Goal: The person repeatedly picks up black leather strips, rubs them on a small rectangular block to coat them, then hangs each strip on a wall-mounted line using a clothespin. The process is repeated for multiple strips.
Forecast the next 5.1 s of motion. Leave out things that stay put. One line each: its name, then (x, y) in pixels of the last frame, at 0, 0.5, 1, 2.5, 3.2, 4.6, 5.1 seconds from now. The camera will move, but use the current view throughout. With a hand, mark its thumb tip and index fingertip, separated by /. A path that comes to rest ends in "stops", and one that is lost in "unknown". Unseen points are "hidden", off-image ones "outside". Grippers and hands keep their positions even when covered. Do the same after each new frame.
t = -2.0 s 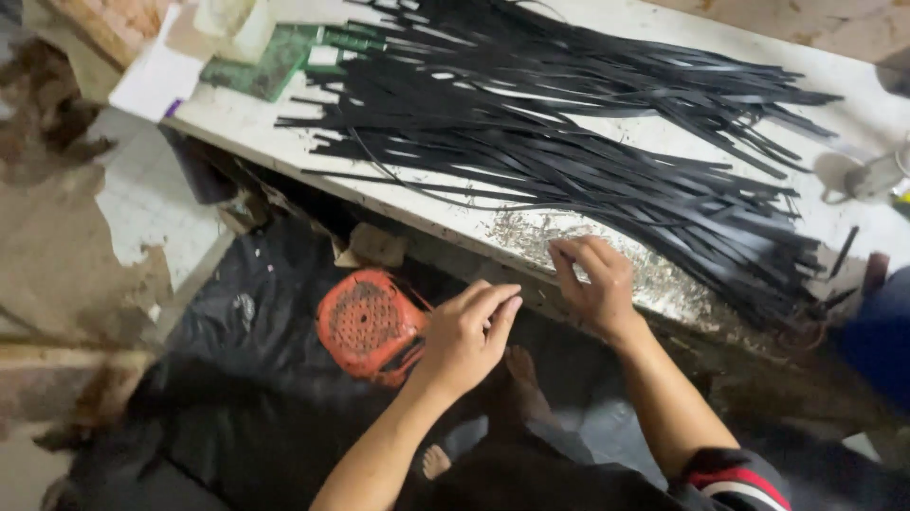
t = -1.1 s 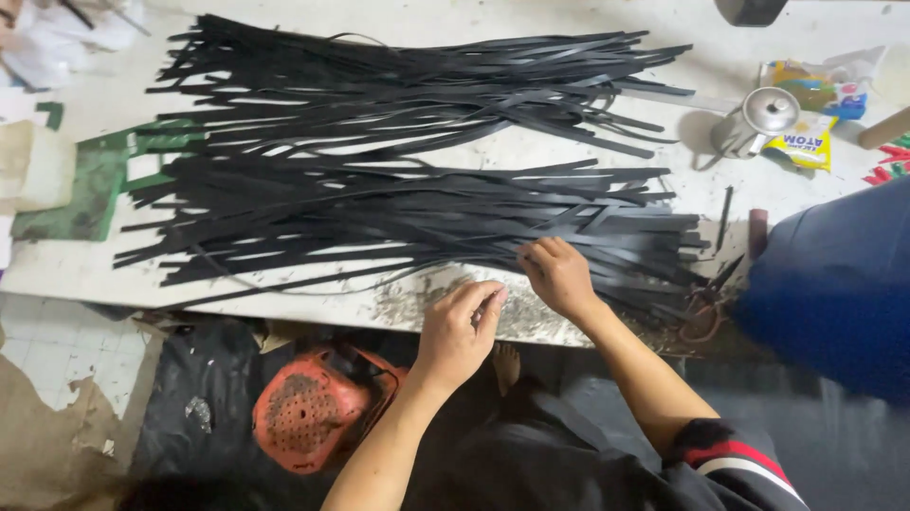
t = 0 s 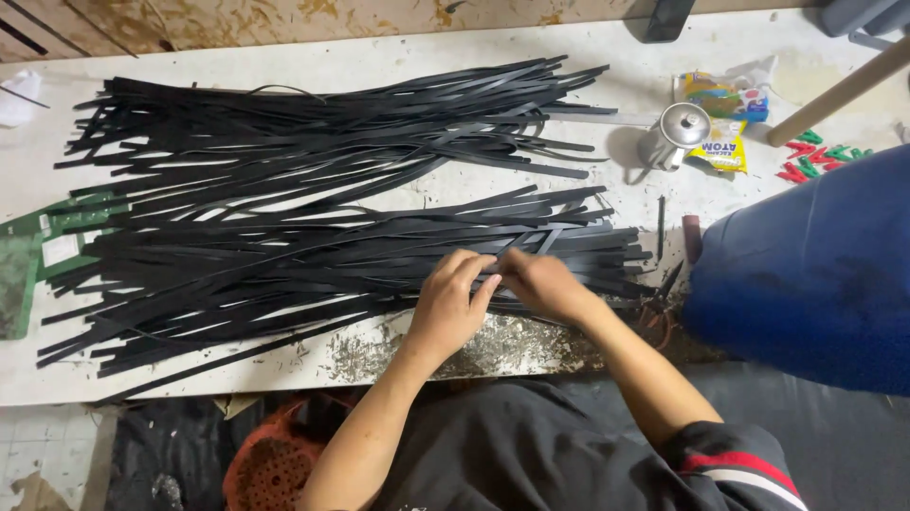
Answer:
black leather strip: (492, 274) (527, 235) (548, 247) (566, 277) (778, 279) outside outside
left hand: (498, 275)/(496, 259) (506, 238)/(504, 231) (530, 247)/(533, 239) (539, 276)/(551, 268) (783, 273)/(789, 272) outside outside
right hand: (504, 282)/(505, 273) (575, 244)/(561, 239) (587, 253)/(572, 253) (609, 279)/(605, 273) (810, 289)/(819, 285) outside outside

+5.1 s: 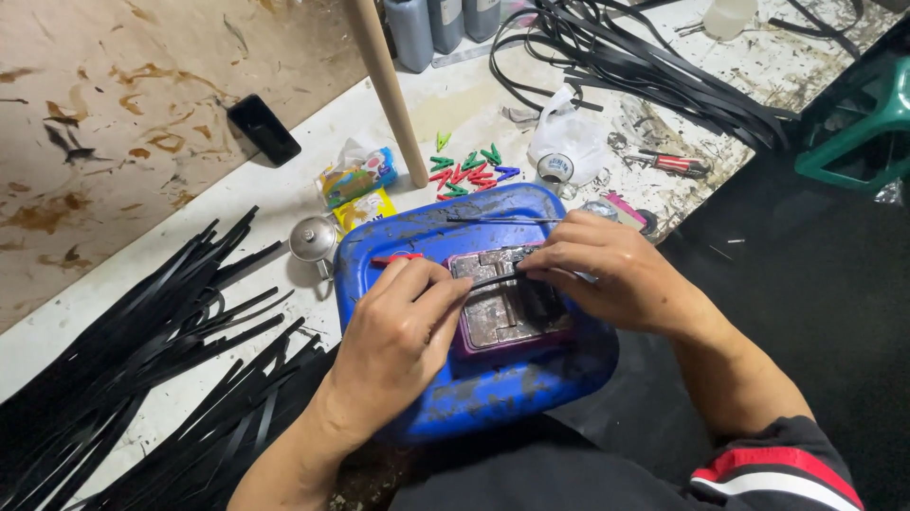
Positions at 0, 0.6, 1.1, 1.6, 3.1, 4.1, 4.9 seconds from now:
black leather strip: (491, 281) (488, 283) (499, 283) (534, 270) (546, 271) (544, 276) (555, 274)
left hand: (461, 292)/(471, 291) (457, 294)/(463, 286) (469, 294)/(475, 289) (508, 281)/(509, 286) (519, 277)/(519, 287) stops
right hand: (531, 268)/(520, 270) (528, 275)/(519, 272) (546, 275)/(536, 272) (559, 263)/(553, 268) (576, 263)/(578, 266) (567, 269)/(572, 273) (588, 271)/(592, 272)

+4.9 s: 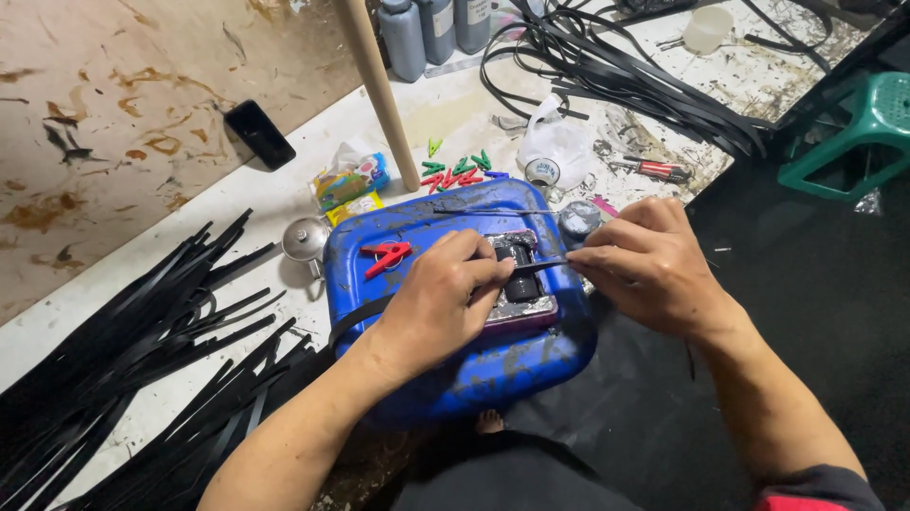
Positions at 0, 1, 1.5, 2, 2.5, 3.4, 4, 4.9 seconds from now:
black leather strip: (537, 265) (530, 271) (523, 271) (522, 271) (520, 272) (520, 275) stops
right hand: (568, 262)/(572, 263) (555, 267)/(559, 270) (543, 268)/(550, 274) (543, 267)/(547, 270) (540, 268)/(547, 274) (541, 271)/(546, 274) (556, 273)/(562, 278) (549, 272)/(557, 275)

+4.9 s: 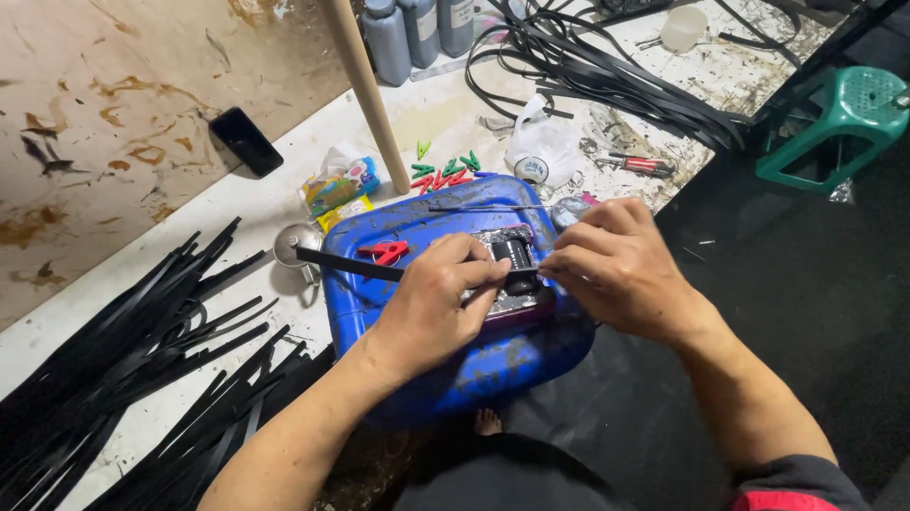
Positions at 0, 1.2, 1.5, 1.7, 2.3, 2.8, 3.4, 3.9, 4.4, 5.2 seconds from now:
black leather strip: (523, 271) (528, 264) (536, 265) (520, 269) (539, 269) (574, 262) (537, 264) (535, 265) (580, 259) (467, 493)
left hand: (494, 278)/(507, 276) (490, 275)/(503, 273) (490, 279)/(504, 276) (492, 278)/(505, 275) (510, 304)/(526, 270) (549, 334)/(557, 262) (524, 323)/(531, 248) (522, 322)/(525, 257) (558, 319)/(562, 241) (449, 496)/outside
right hand: (547, 264)/(554, 266) (556, 266)/(561, 261) (563, 263)/(571, 264) (535, 267)/(542, 264) (552, 264)/(562, 271) (589, 261)/(589, 259) (547, 259)/(559, 262) (544, 260)/(557, 264) (601, 262)/(603, 259) outside

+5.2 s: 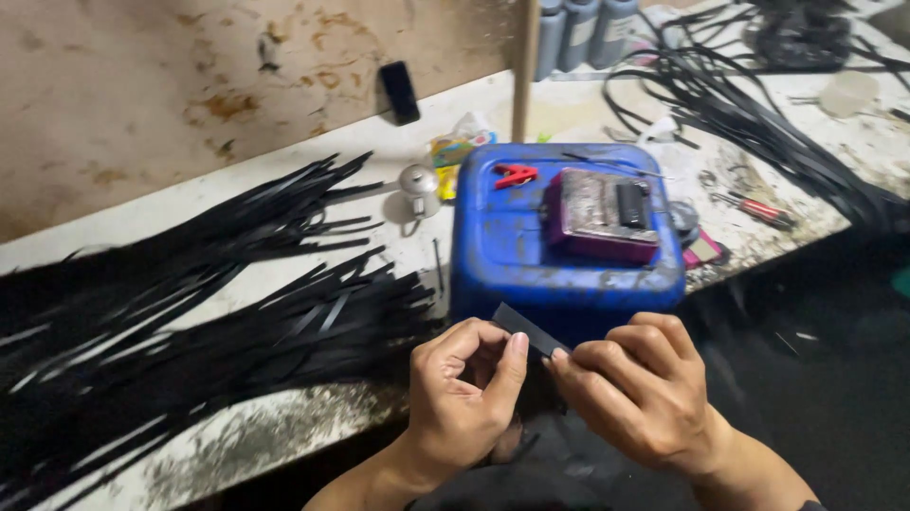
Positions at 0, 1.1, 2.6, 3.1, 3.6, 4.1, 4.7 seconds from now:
black leather strip: (540, 339) outside outside outside outside outside outside
left hand: (524, 339)/(515, 363) outside unknown
right hand: (551, 359)/(570, 373) outside outside outside outside outside outside

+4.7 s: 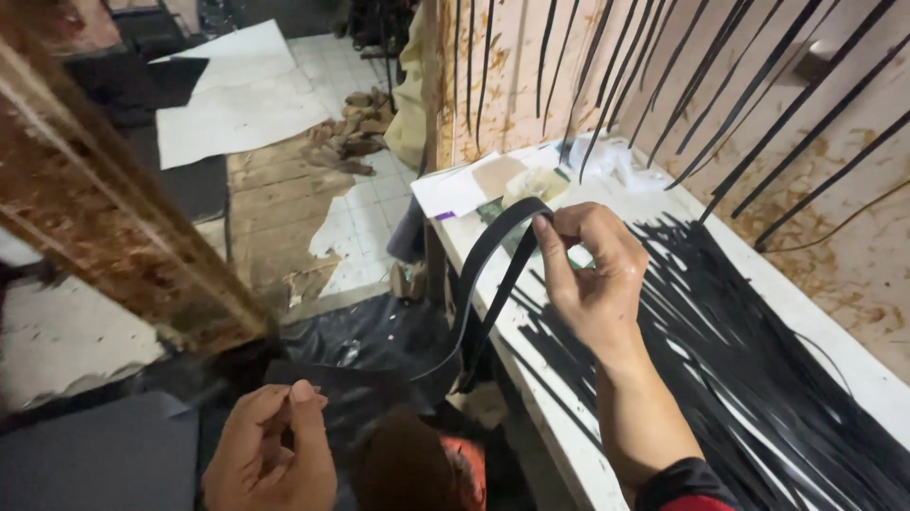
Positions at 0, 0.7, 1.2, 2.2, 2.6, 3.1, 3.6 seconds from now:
black leather strip: (498, 231) outside outside outside hidden hidden hidden
left hand: (312, 392)/(308, 381) outside unknown
right hand: (543, 221)/(556, 249) outside outside (719, 25)/(736, 46) unknown

